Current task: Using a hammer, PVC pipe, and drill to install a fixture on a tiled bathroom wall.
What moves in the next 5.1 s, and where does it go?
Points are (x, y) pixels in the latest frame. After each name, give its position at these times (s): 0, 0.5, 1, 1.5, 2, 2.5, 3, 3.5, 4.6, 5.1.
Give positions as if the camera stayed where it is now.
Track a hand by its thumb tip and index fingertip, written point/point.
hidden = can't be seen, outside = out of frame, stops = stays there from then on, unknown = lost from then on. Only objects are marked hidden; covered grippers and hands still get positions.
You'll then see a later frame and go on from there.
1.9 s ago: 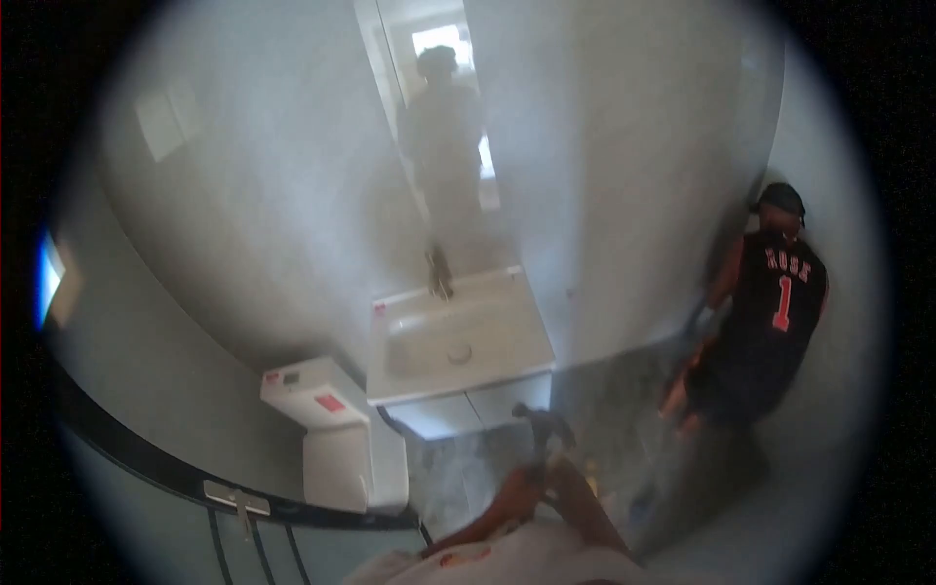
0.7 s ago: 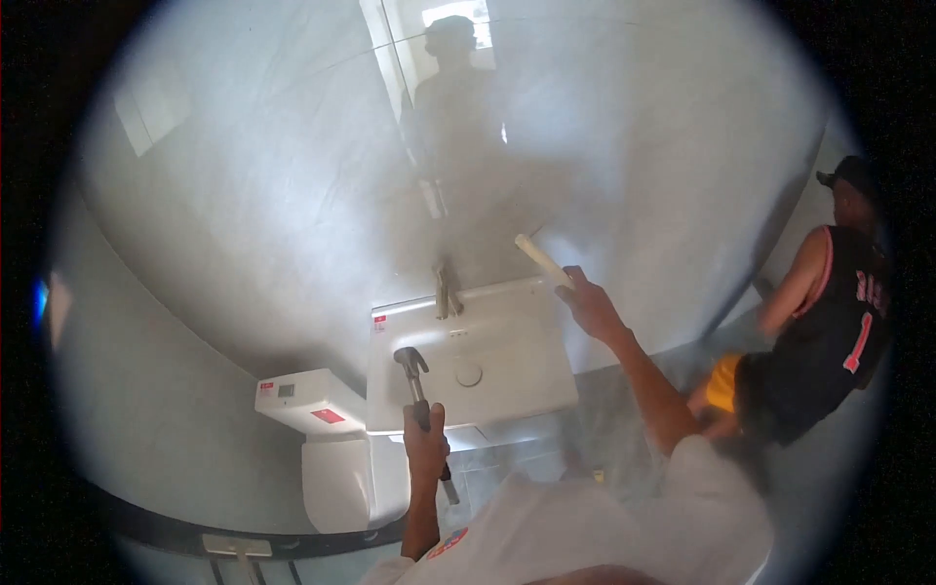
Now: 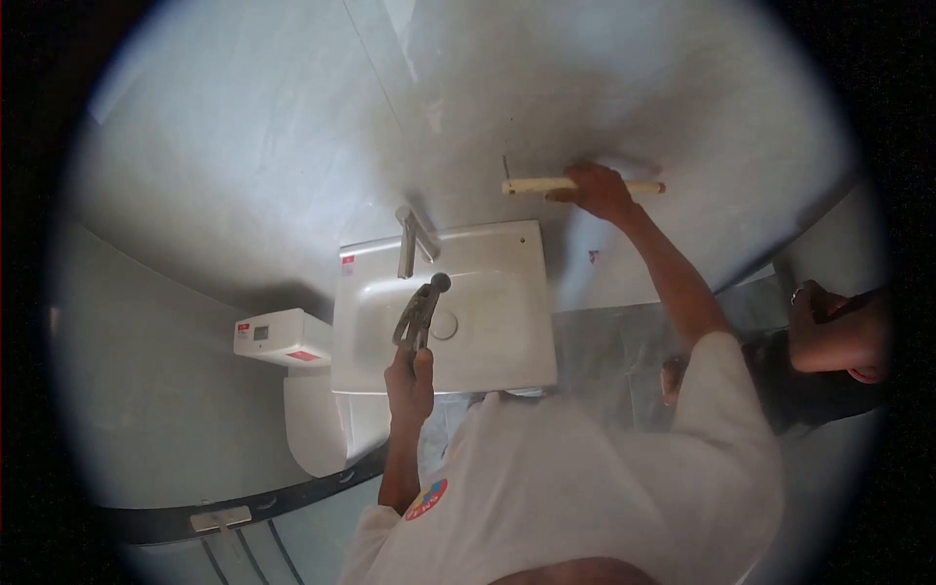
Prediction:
steel claw hammer: (417, 322) (431, 324) (444, 314) (458, 276) (474, 242) (476, 285) (474, 245) (473, 254) (475, 244) (480, 276)
left hand: (420, 348)/(420, 363) (435, 345)/(437, 344) (447, 330)/(447, 335) (466, 293)/(437, 282) (476, 255)/(449, 241) (483, 295)/(457, 269) (474, 256)/(445, 243) (474, 269)/(448, 249) (479, 258)/(449, 244) (484, 277)/(457, 257)
right hand: (549, 200)/(570, 185) (558, 196)/(582, 183) (558, 197)/(585, 186) (555, 199)/(584, 193) stops

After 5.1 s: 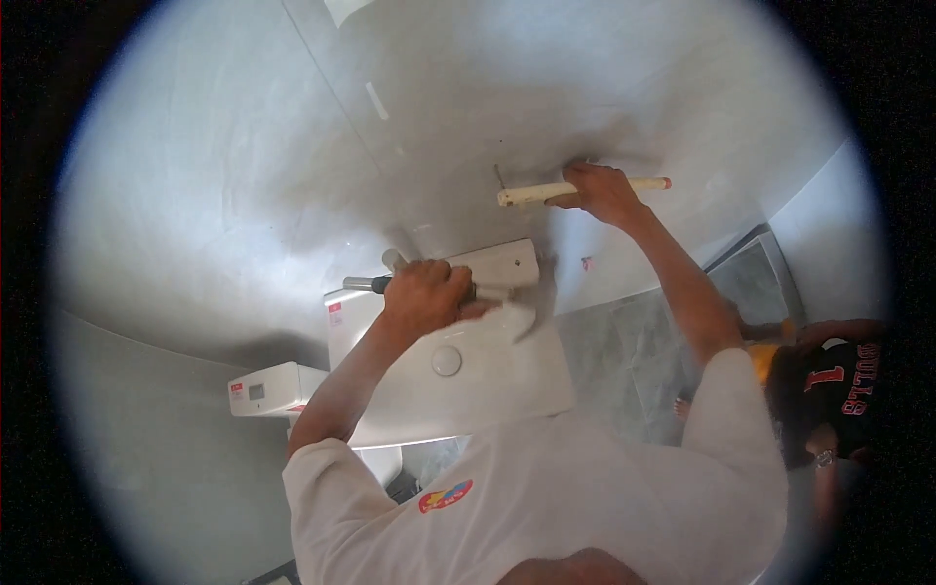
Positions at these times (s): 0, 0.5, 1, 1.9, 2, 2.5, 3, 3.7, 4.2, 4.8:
steel claw hammer: (474, 294) (470, 265) (459, 261) (480, 292) (487, 306) (514, 404) (518, 375) (459, 254) (475, 319) (456, 258)
cream PVC pipe with nail: (584, 189) (580, 187) (578, 186) (582, 187) (579, 186) (565, 223) (564, 200) (556, 196) stops
left hand: (478, 294)/(444, 276) (480, 285)/(446, 269) (471, 281)/(437, 267) (493, 305)/(456, 291) (500, 322)/(463, 312) (522, 421)/(504, 430) (515, 394)/(498, 400) (466, 275)/(426, 271) (483, 317)/(444, 303) (480, 301)/(441, 289)
right hand: (551, 203)/(574, 187) (551, 199)/(573, 181) (547, 201)/(569, 186) (553, 202)/(569, 186) (550, 209)/(566, 192) (541, 234)/(553, 219) (534, 208)/(553, 194) (530, 201)/(551, 191) stops

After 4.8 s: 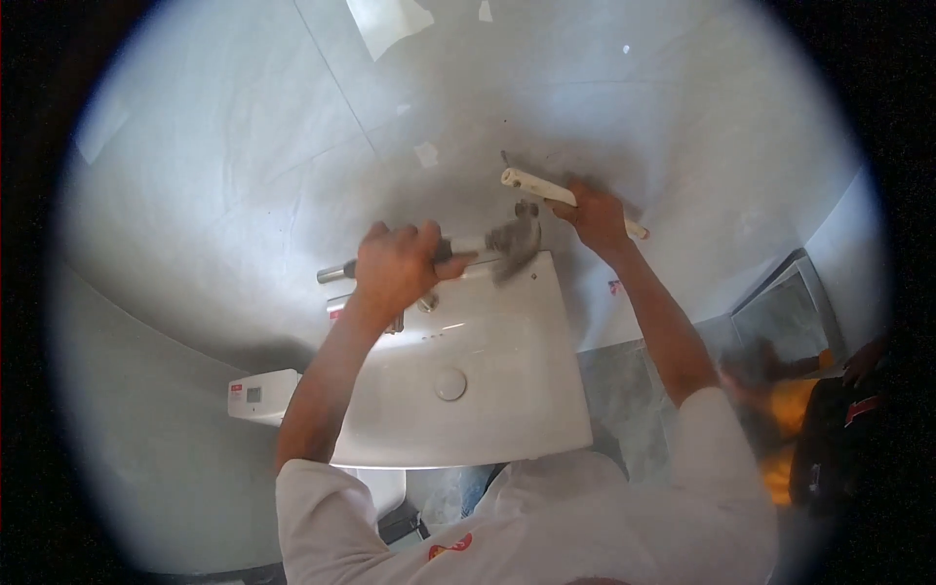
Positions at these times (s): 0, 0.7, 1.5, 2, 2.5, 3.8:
steel claw hammer: (456, 247) (468, 254) (310, 423) (294, 407) (290, 404) (301, 335)
cream PVC pipe with nail: (578, 200) (577, 200) (513, 275) (383, 240) (373, 235) (375, 236)
left hand: (482, 299)/(438, 281) (493, 289)/(443, 275) (336, 430)/(332, 445) (292, 412)/(304, 418) (293, 408)/(292, 416) (304, 348)/(286, 347)
right hand: (547, 209)/(571, 200) (550, 213)/(570, 206) (493, 295)/(509, 270) (364, 264)/(379, 236) (357, 258)/(373, 233) (361, 253)/(376, 233)

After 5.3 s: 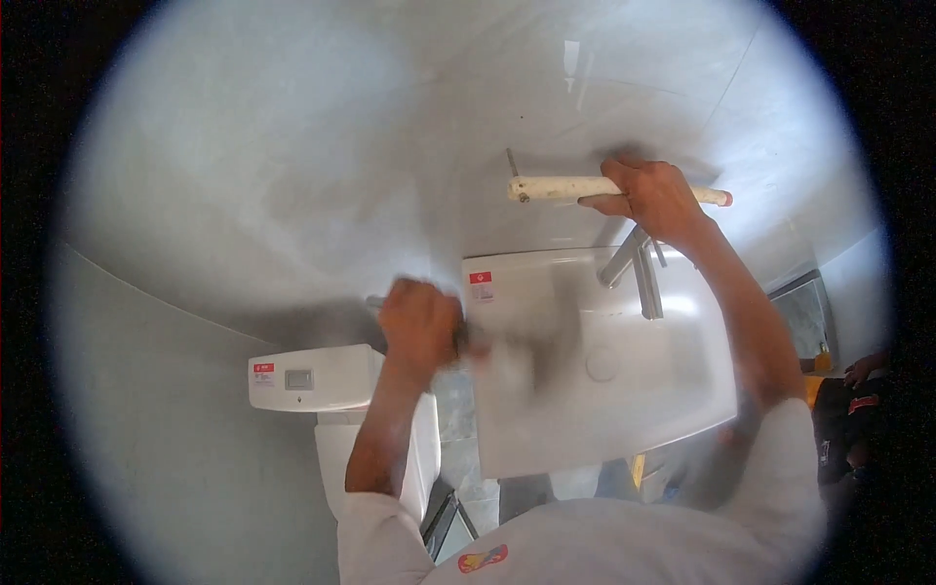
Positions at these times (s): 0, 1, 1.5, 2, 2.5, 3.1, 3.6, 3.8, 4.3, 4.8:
steel claw hammer: (483, 342) (491, 320) (504, 401) (434, 375) (269, 311) (244, 370) (273, 350) (280, 342) (312, 311) hidden
cream PVC pipe with nail: (622, 189) (624, 186) (625, 187) (636, 231) hidden hidden hidden hidden hidden hidden
left hand: (493, 332)/(447, 317) (507, 343)/(449, 326) (522, 389)/(457, 353) (456, 383)/(417, 379) (293, 346)/(321, 357) (246, 387)/(300, 389) (270, 362)/(327, 385) (278, 356)/(335, 376) (305, 330)/(355, 350) unknown
right hand: (588, 204)/(616, 186) (586, 202)/(614, 187) (590, 201)/(617, 186) (600, 249)/(617, 223) unknown

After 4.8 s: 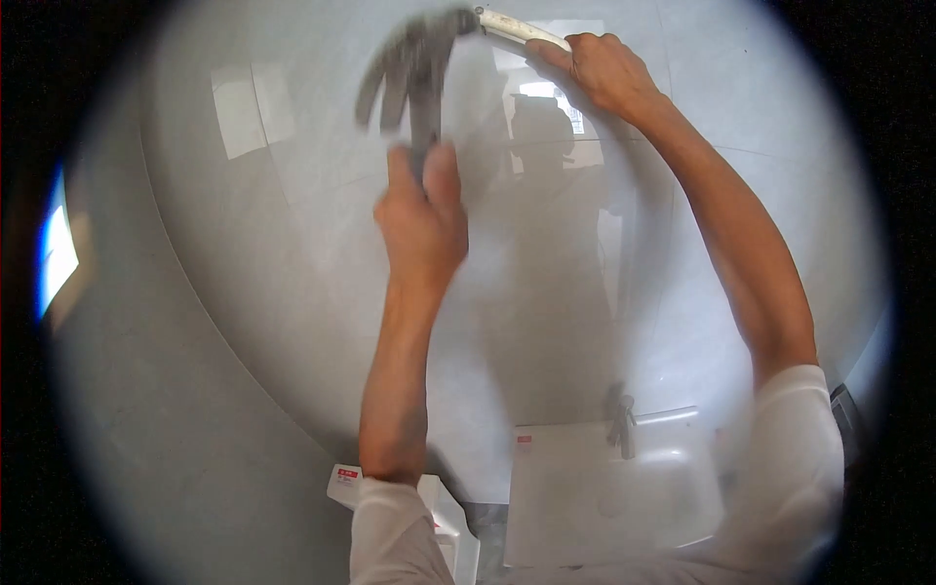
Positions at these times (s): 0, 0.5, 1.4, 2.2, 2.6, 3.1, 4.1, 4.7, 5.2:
steel claw hammer: (424, 124) (425, 49) (421, 44) (401, 81) (396, 31) (328, 1) (422, 41) (304, 287) (443, 396)
cream PVC pipe with nail: (573, 50) (586, 58) (584, 51) (579, 53) (582, 61) (586, 63) (588, 68) (709, 111) (814, 96)
left hand: (444, 154)/(434, 171) (445, 52)/(427, 95) (439, 36)/(416, 76) (410, 37)/(410, 89) (425, 58)/(408, 86) (398, 24)/(390, 49) (447, 65)/(419, 107) (330, 304)/(357, 317) (458, 411)/(490, 431)
right hand: (530, 56)/(569, 58) (532, 48)/(576, 69) (534, 46)/(574, 63) (548, 49)/(555, 48) (532, 56)/(571, 72) (539, 61)/(564, 66) (541, 64)/(571, 70) (686, 77)/(689, 109) (804, 72)/(795, 98)

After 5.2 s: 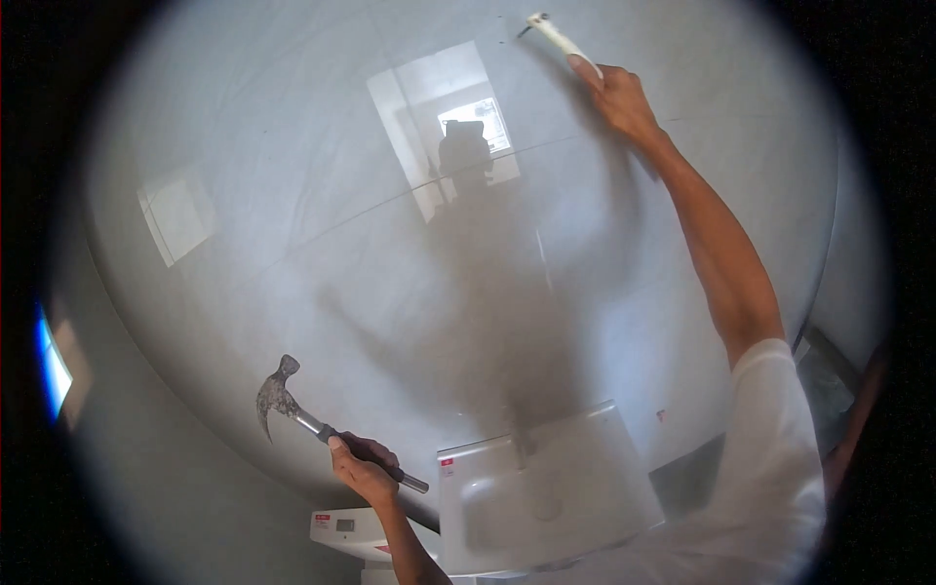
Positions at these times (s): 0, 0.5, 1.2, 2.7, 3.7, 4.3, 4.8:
steel claw hammer: (319, 430) (306, 416) (318, 407) (360, 23) (368, 20) (352, 1) (358, 26)
cream PVC pipe with nail: (598, 76) (504, 22) (496, 7) (512, 15) (518, 22) stops
left hand: (327, 438)/(358, 451) (313, 428)/(354, 442) (325, 419)/(365, 432) (369, 33)/(351, 81) (378, 37)/(361, 78) (372, 5)/(361, 61) (371, 33)/(369, 88)
right hand: (567, 62)/(586, 89) (462, 20)/(496, 33) (449, 4)/(493, 30) (463, 18)/(492, 17) (468, 27)/(495, 22) (476, 24)/(501, 20) (469, 20)/(502, 27)

